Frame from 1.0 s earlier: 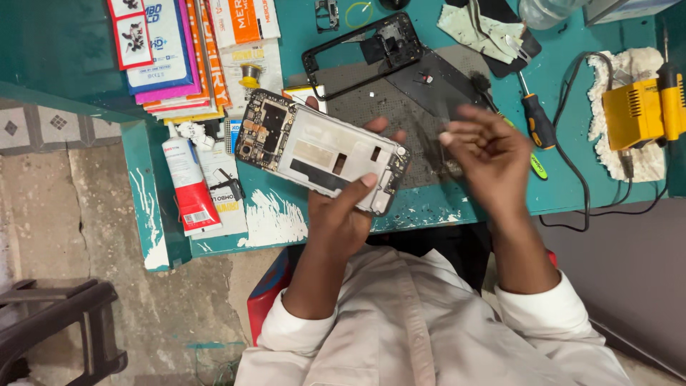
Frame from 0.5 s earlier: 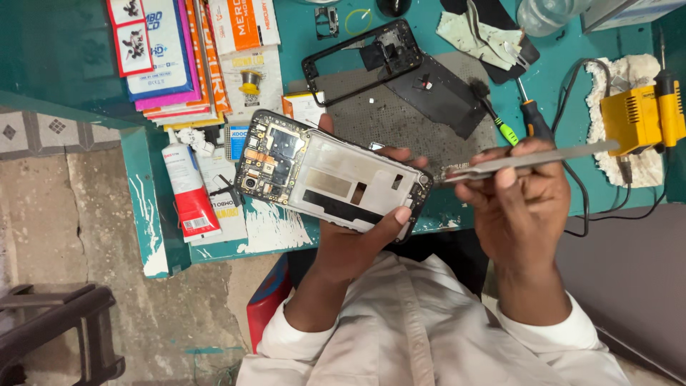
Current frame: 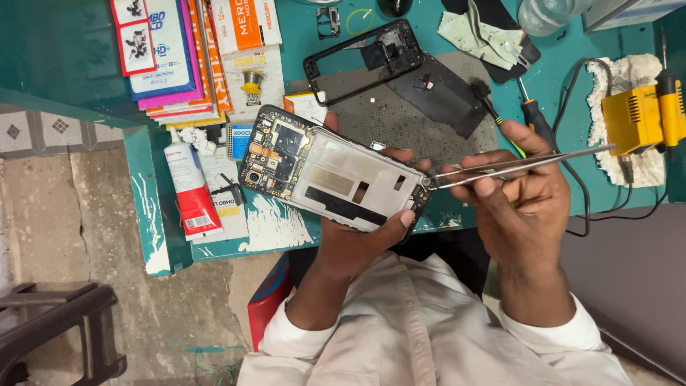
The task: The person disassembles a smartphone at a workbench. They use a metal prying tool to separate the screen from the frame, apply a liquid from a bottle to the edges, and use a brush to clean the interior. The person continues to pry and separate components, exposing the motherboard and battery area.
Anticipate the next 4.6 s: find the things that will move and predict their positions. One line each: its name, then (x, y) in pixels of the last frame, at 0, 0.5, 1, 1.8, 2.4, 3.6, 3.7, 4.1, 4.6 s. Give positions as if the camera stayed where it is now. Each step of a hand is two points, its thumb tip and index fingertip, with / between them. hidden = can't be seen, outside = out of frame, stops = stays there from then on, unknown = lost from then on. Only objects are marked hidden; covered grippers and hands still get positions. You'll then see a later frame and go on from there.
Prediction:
long metal tweezers: (523, 166) (545, 166) (552, 168) (522, 149) (526, 150) (502, 146) (504, 144) (499, 144) (505, 153)
left hand: (409, 212)/(345, 130) (409, 214)/(333, 125) (409, 216)/(337, 126) (409, 209)/(341, 120) (406, 207)/(341, 121) (406, 206)/(345, 113) (407, 209)/(346, 117) (411, 216)/(348, 117) (405, 210)/(338, 117)
right hand: (484, 180)/(507, 129) (486, 185)/(548, 116) (481, 185)/(536, 122) (476, 173)/(498, 123) (472, 176)/(494, 133) (474, 172)/(480, 136) (485, 164)/(488, 131) (483, 158)/(488, 134) (487, 164)/(494, 140)

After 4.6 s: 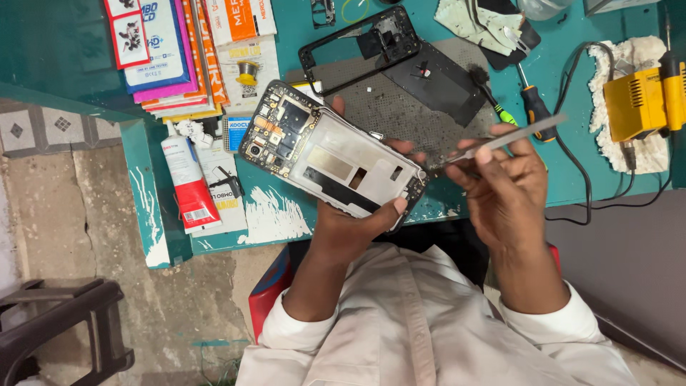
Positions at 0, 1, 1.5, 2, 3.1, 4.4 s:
opened smartphone with exposed motherboard: (333, 157) (342, 158) (350, 153) (355, 153) (318, 161) (318, 207)
long metal tweezers: (504, 140) (462, 176) (456, 148) (463, 149) (455, 115) (486, 250)
thin white antenna cable: (375, 138) (386, 142) (391, 142) (396, 144) (401, 103) (401, 103)
left hand: (402, 199)/(333, 106) (407, 205)/(348, 114) (411, 207)/(353, 109) (410, 207)/(357, 111) (375, 195)/(319, 122) (391, 297)/(320, 162)
right hand: (486, 152)/(493, 128) (441, 177)/(440, 171) (434, 176)/(409, 167) (443, 175)/(439, 181) (449, 122)/(457, 107) (448, 238)/(483, 234)

